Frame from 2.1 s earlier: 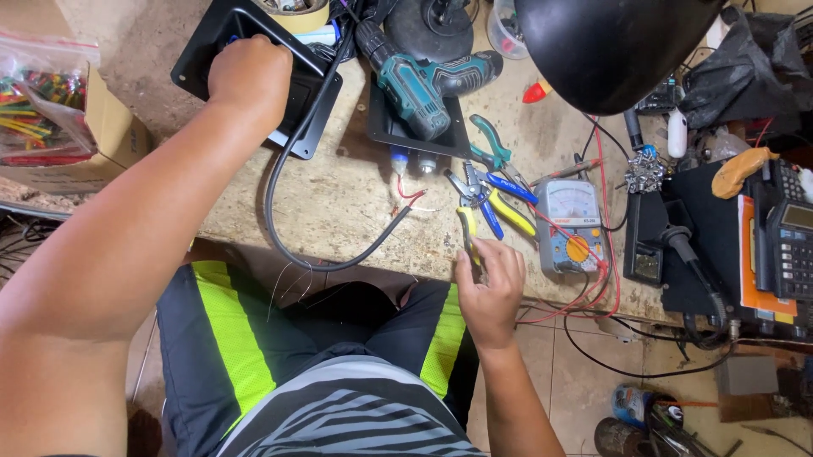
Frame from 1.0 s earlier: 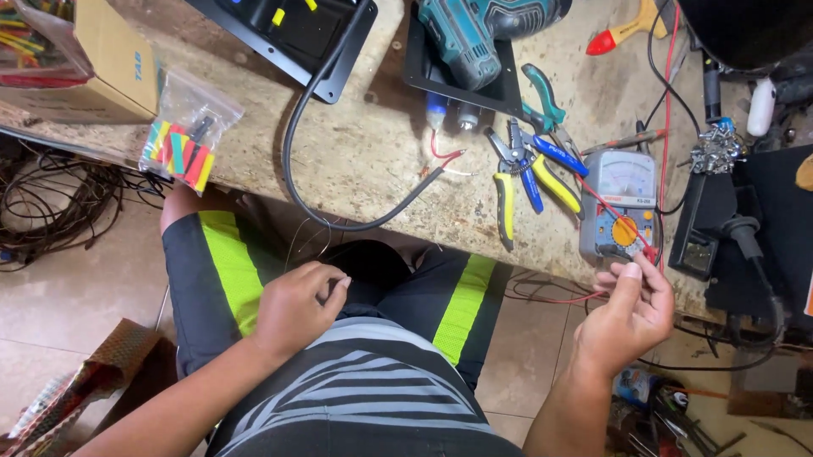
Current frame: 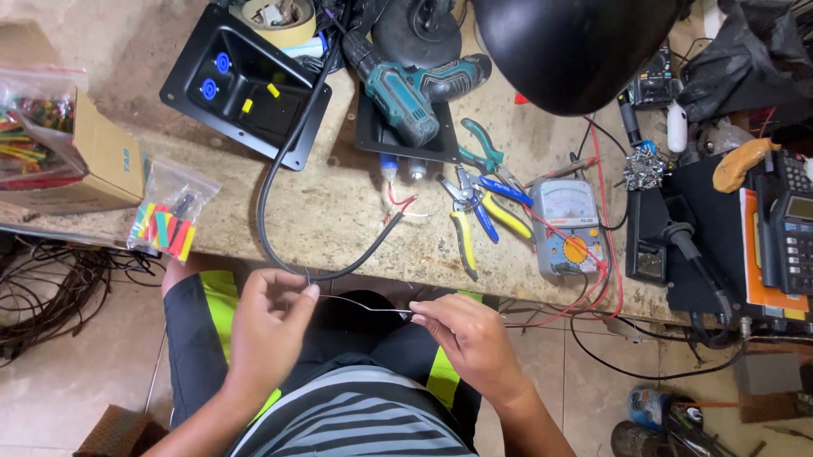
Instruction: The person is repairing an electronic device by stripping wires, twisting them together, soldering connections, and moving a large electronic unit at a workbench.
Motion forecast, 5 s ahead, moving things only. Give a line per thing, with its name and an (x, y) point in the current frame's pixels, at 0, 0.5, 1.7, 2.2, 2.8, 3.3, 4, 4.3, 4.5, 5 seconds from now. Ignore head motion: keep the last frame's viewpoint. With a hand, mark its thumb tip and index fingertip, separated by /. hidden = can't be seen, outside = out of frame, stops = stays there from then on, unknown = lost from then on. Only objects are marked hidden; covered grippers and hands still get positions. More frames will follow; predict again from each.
thin solder wire: (356, 302) (414, 280) (377, 179) (391, 185) stops
black soldering iron: (697, 264) (697, 264) (697, 284) (495, 257) (475, 241) stops
left hand: (312, 289)/(297, 285) (379, 275)/(382, 270) (371, 182)/(371, 176) (386, 181)/(373, 182) (387, 180)/(377, 181) stops
right hand: (416, 322)/(411, 309) (462, 285)/(462, 276) (717, 300)/(718, 294) (489, 262)/(498, 246) (467, 246)/(481, 230) stops

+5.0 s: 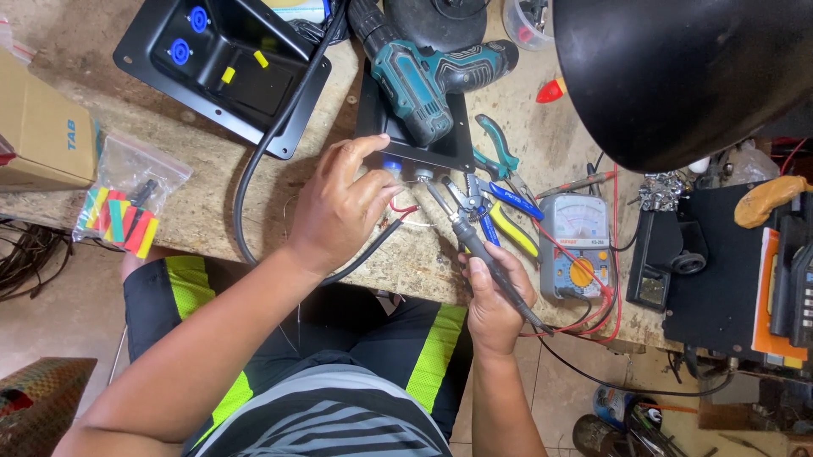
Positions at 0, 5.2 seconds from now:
right hand: (472, 261)/(488, 243) outside

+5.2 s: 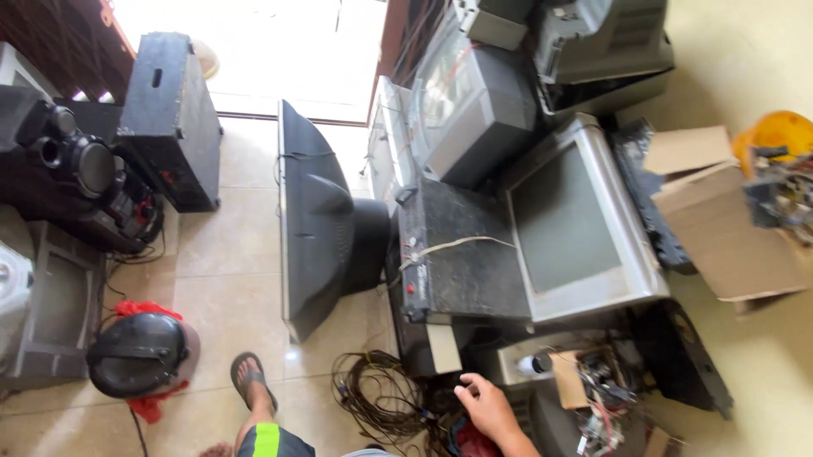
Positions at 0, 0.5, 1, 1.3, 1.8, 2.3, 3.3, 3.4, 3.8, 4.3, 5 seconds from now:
right hand: (458, 389)/(459, 381) (335, 300)/(337, 304) (346, 296)/(344, 297) (394, 156)/(398, 161) outside outside outside outside outside outside outside

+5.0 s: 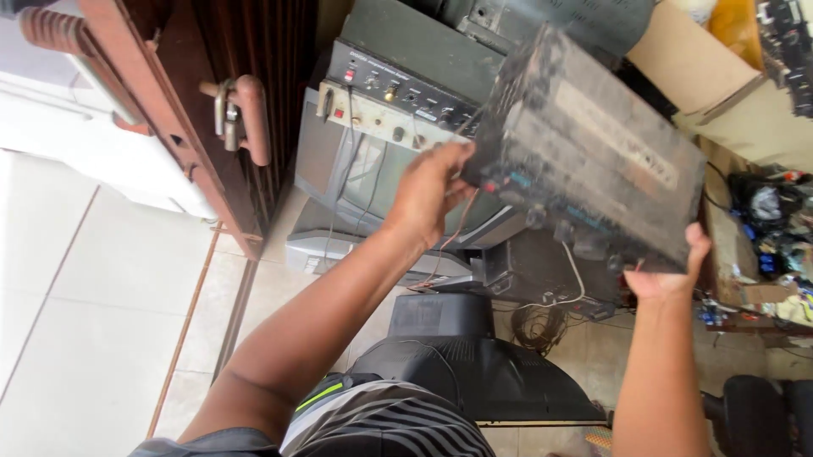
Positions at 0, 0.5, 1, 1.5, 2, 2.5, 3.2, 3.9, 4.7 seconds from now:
dusty black amplifier with tape strip: (591, 152) (569, 233) (536, 285) (514, 349) (543, 425) outside (670, 431) (694, 334) (599, 264)
left hand: (469, 147)/(464, 154) (497, 206)/(477, 219) (495, 253)/(463, 249) (529, 275)/(497, 289) (557, 350)/(525, 359) (622, 427)/(593, 427) (669, 407)/(633, 399) (682, 338)/(651, 335) (584, 250)/(556, 264)
right hand: (701, 228)/(659, 186) (650, 304)/(631, 274) (596, 358)/(590, 323) (533, 434)/(546, 411) outside outside outside (773, 370)/(744, 344) (650, 277)/(637, 268)

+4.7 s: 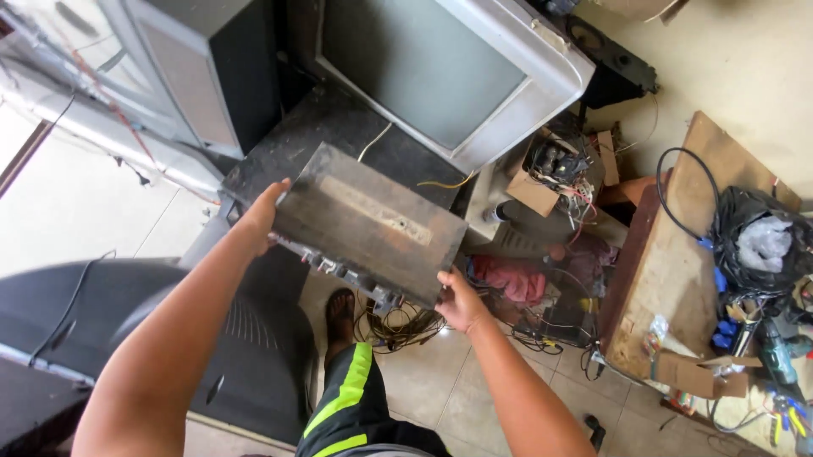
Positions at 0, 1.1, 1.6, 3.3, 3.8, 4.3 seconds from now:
black plastic speaker box: (610, 61) hidden hidden (621, 50) (630, 57) (734, 121)
left hand: (295, 177)/(283, 198) (378, 171)/(375, 162) (407, 199)/(404, 191) unknown
right hand: (435, 270)/(437, 254) (435, 251)/(429, 255) (461, 227)/(464, 230) (614, 94)/(639, 61) (620, 75)/(634, 64) (735, 159)/(762, 147)

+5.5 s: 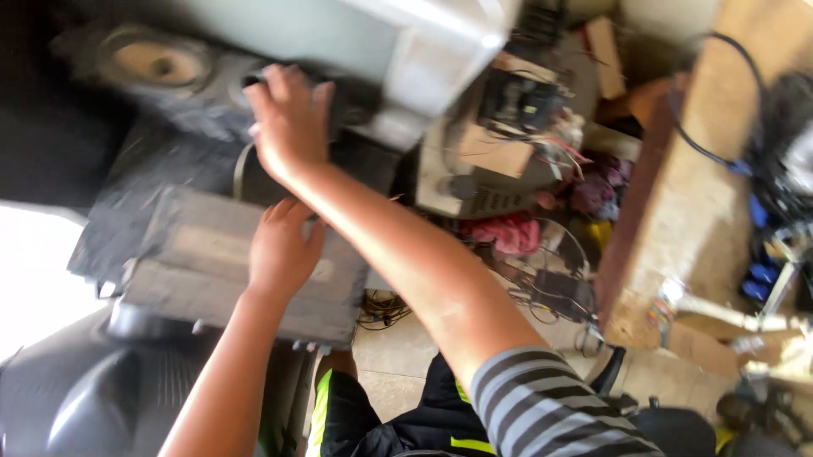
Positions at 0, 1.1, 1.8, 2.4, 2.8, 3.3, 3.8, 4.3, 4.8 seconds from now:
black plastic speaker box: (210, 86) (231, 87) stops
red and white speaker wire: hidden (511, 178) (379, 246) (324, 293) (313, 240) (264, 197) stops
left hand: (320, 224)/(315, 214) (446, 191)/(442, 175) (516, 339)/(453, 365) (350, 352)/(326, 323) (410, 234)/(416, 228) (337, 180)/(335, 183) (337, 178)/(340, 181) (342, 183)/(342, 182) (339, 186)/(344, 184)
right hand: (259, 131)/(253, 93) (625, 223)/(595, 213) (466, 410)/(462, 427) (516, 280)/(495, 294) (399, 256)/(394, 275) (358, 177)/(365, 178) (358, 178)/(351, 175) (356, 182)/(352, 181) (363, 184)/(356, 181)

